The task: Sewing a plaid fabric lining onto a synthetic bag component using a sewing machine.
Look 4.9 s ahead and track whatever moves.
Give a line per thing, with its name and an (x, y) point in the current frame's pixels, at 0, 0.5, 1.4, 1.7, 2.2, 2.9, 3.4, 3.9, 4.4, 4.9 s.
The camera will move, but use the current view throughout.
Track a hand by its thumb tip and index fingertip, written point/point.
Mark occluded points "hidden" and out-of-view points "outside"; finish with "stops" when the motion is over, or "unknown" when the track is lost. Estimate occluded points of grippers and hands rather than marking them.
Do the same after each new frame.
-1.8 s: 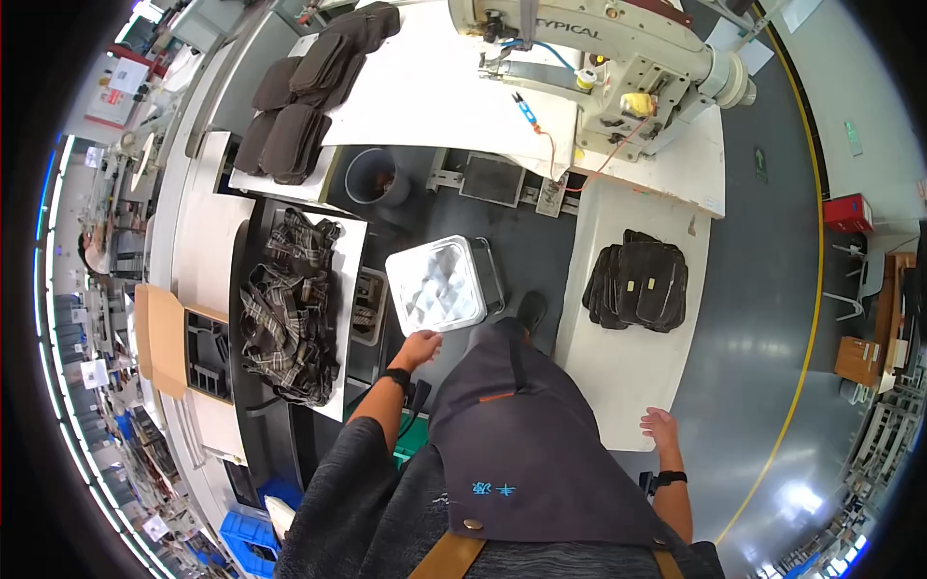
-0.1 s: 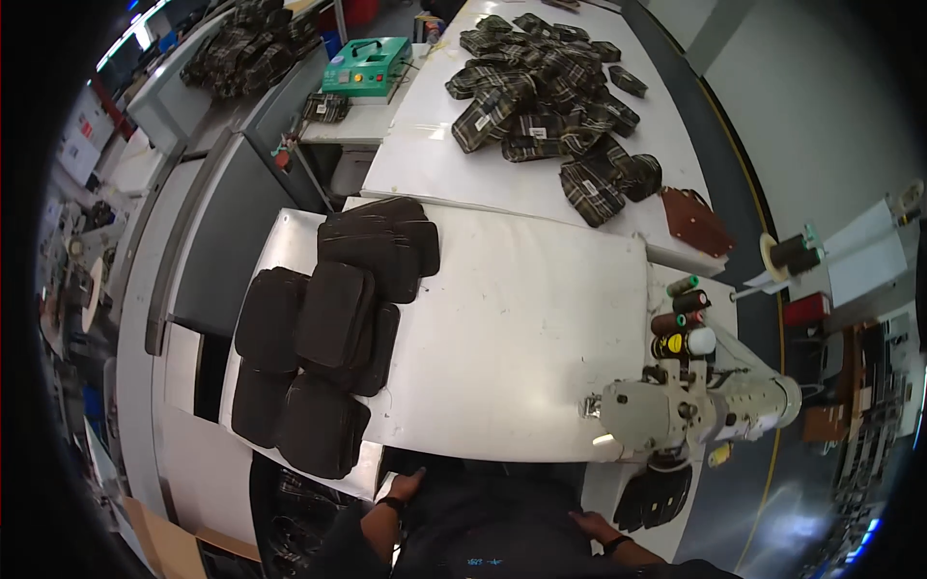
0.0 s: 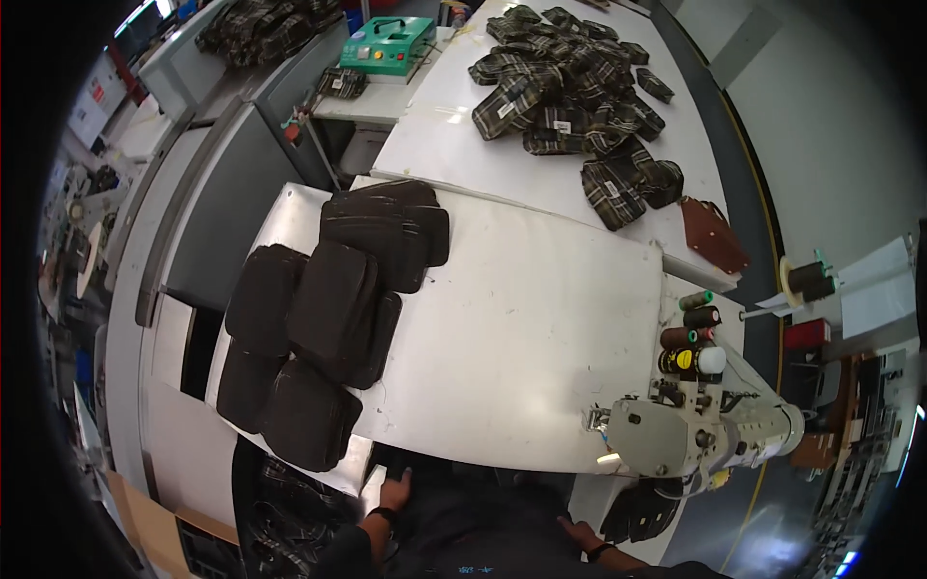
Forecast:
plaid zippered gusset loop with dark backing: hidden hidden hidden hidden hidden hidden hidden (269, 546) (251, 543) (276, 476)
left hand: (412, 469)/(401, 483) (436, 486)/(424, 489) (421, 474)/(406, 463) (420, 471)/(405, 459) (422, 493)/(413, 460) (391, 511)/(381, 497) (293, 525)/(286, 524) (286, 551)/(277, 556) (267, 554)/(252, 561) (305, 509)/(264, 518)
right hand: (555, 519)/(570, 531) (587, 540)/(589, 539) (540, 516)/(545, 521) (542, 514)/(546, 524) (585, 516)/(572, 519) (676, 441)/(672, 434) (688, 442)/(682, 435) (683, 444)/(674, 435) (684, 435)/(674, 434) (680, 463)/(672, 456)

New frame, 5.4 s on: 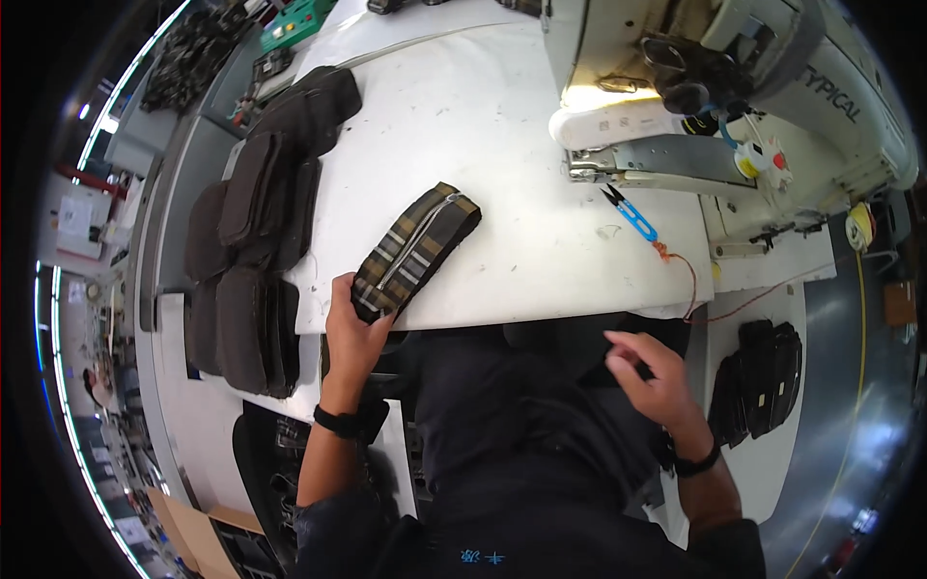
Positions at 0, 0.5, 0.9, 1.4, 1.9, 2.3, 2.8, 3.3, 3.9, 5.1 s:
plaid zippered gusset loop with dark backing: (416, 250) (453, 274) (506, 275) (482, 222) (489, 232) (510, 262) (529, 262) (529, 262) (529, 262) (482, 206)
plaid-lined dark bag panel: (779, 376) (779, 376) (779, 376) (779, 376) (779, 376) (779, 376) (779, 376) (776, 380) (674, 433) (487, 280)
left hand: (392, 304)/(361, 276) (403, 313)/(408, 264) (470, 279)/(488, 262) (522, 307)/(511, 289) (504, 324)/(504, 309) (440, 309)/(450, 289) (408, 293)/(421, 265) (383, 300)/(393, 281) (520, 394)/(544, 360) (463, 229)/(459, 229)
right hand: (618, 362)/(618, 334) (511, 290)/(500, 236) (537, 319)/(542, 289) (539, 303)/(534, 284) (544, 325)/(551, 322) (594, 320)/(595, 307) (734, 387)/(750, 366) (775, 408)/(788, 395) (728, 433)/(719, 413) (501, 229)/(507, 224)

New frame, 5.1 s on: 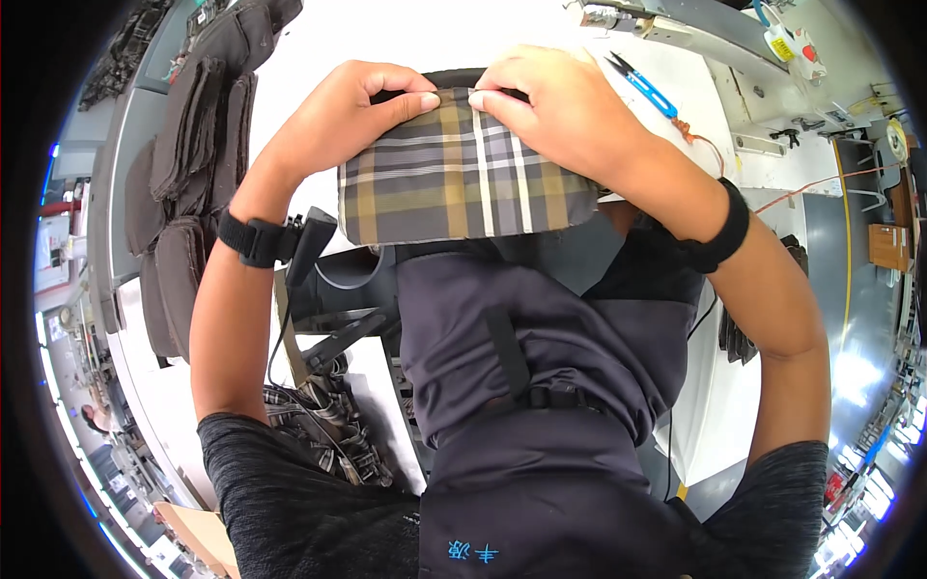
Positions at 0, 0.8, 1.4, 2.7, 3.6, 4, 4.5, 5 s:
plaid zippered gusset loop with dark backing: (455, 77) (489, 118) (493, 124) (536, 159) (540, 160) (540, 167) (625, 254) (628, 270)
plaid-lined dark bag panel: (466, 171) (483, 212) (490, 223) (530, 211) (530, 221) (536, 224) (522, 224) (504, 205)
left hand: (432, 105)/(426, 109) (449, 142)/(430, 136) (469, 147)/(473, 127) (448, 188)/(468, 150) (456, 183)/(472, 152) (457, 199)/(476, 162) (469, 179)/(477, 155) (497, 126)/(503, 119)
right hand: (484, 95)/(490, 92) (515, 142)/(537, 133) (511, 144)/(536, 134) (604, 196)/(606, 175) (599, 185)/(607, 171) (606, 204)/(611, 188) (587, 184)/(589, 144) (554, 145)/(560, 148)

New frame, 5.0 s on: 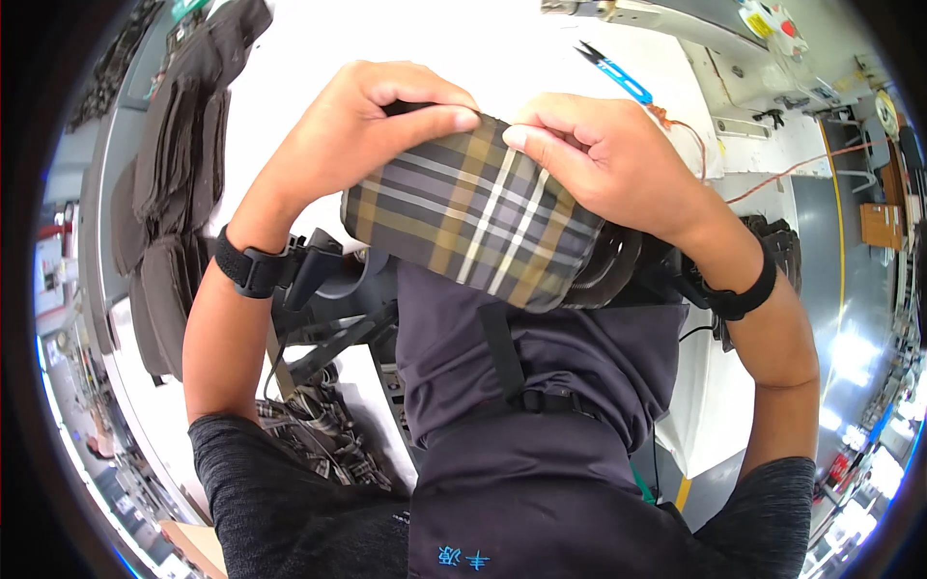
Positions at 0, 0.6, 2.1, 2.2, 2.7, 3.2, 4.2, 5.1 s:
plaid zippered gusset loop with dark backing: (608, 268) (575, 197) (541, 170) (544, 171) (538, 173) (549, 173) (546, 156) (553, 156)
plaid-lined dark bag panel: (471, 210) (475, 79) (523, 111) (533, 104) (491, 65) (500, 66) (537, 26) (511, 18)
left hand: (463, 128)/(470, 121) outside outside outside (442, 31)/(447, 16) outside (512, 95)/(560, 76) (519, 109)/(560, 63)
right hand: (522, 144)/(530, 147) (567, 18)/(543, 41) (553, 4)/(532, 27) (560, 8)/(544, 35) (544, 18)/(526, 28) (557, 13)/(536, 18) (578, 97)/(546, 89) (564, 124)/(546, 71)

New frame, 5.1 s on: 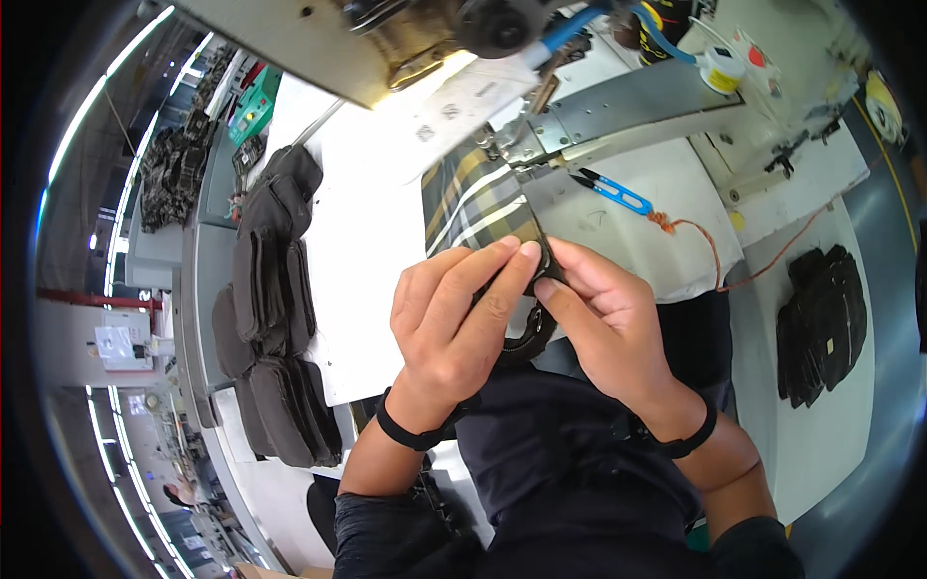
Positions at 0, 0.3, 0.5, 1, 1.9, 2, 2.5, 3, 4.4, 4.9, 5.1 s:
plaid zippered gusset loop with dark backing: (533, 321) (527, 299) (518, 278) (508, 256) (502, 276) (499, 274) (499, 267) (511, 271) (508, 287) stops
plaid-lined dark bag panel: (475, 206) (479, 196) (479, 180) (463, 168) (463, 151) (464, 154) (470, 150) (473, 154) (472, 192) stops
left hand: (503, 284)/(519, 243) (502, 261)/(517, 218) (488, 230)/(505, 190) (480, 200)/(485, 174) (447, 186)/(484, 165) (440, 182)/(476, 164) (458, 182)/(477, 161) (494, 183)/(491, 170) (464, 232)/(476, 209) (465, 223)/(480, 205) (471, 229)/(482, 210)
right hand: (541, 288)/(520, 241) (544, 259)/(523, 212) (532, 231)/(516, 188) (517, 218)/(506, 184) (502, 213)/(494, 181) (504, 216)/(499, 183) (506, 204)/(506, 189) (505, 203)/(506, 200) (528, 268)/(519, 229) (520, 265)/(515, 220) (522, 267)/(517, 222)

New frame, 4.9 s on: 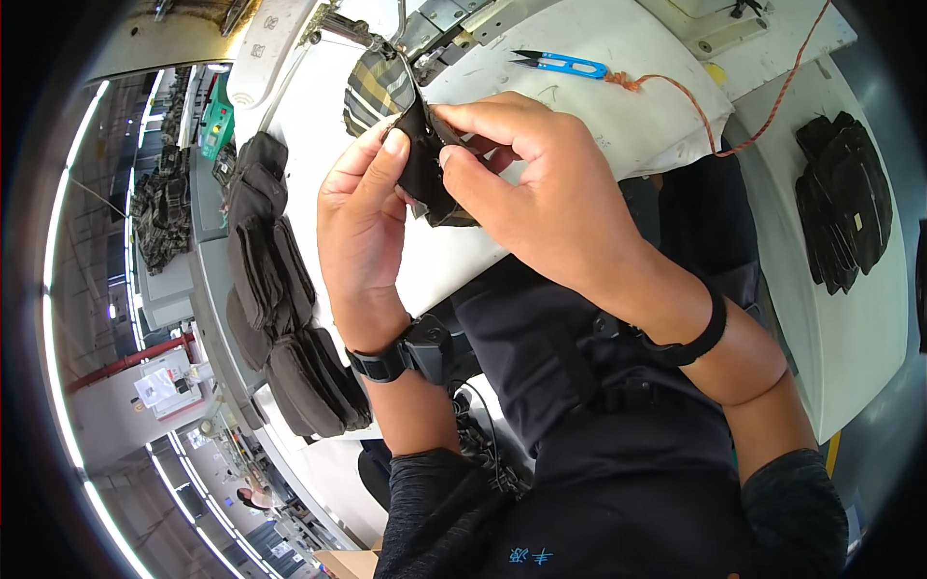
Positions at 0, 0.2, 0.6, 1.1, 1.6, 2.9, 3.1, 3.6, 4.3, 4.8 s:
plaid zippered gusset loop with dark backing: (452, 185) (450, 189) (456, 189) (464, 181) (473, 162) (485, 192) (488, 190) (496, 193) (448, 149) (430, 132)
plaid-lined dark bag panel: (385, 98) (383, 101) (380, 99) (381, 102) (380, 102) (387, 105) (386, 106) (371, 134) (322, 145) (277, 191)
left hand: (392, 135)/(409, 115) (398, 138)/(411, 118) (416, 139)/(414, 116) (397, 140)/(410, 114) (395, 156)/(400, 115) (441, 156)/(428, 121) (445, 157)/(435, 124) (453, 166)/(440, 122) (411, 110)/(402, 76) (342, 98)/(331, 83)
right hand: (454, 157)/(442, 115) (457, 158)/(444, 116) (457, 156)/(448, 117) (476, 153)/(437, 118) (524, 144)/(452, 104) (471, 146)/(447, 106) (474, 152)/(450, 118) (488, 153)/(452, 119) (443, 114)/(423, 74) (474, 158)/(451, 120)

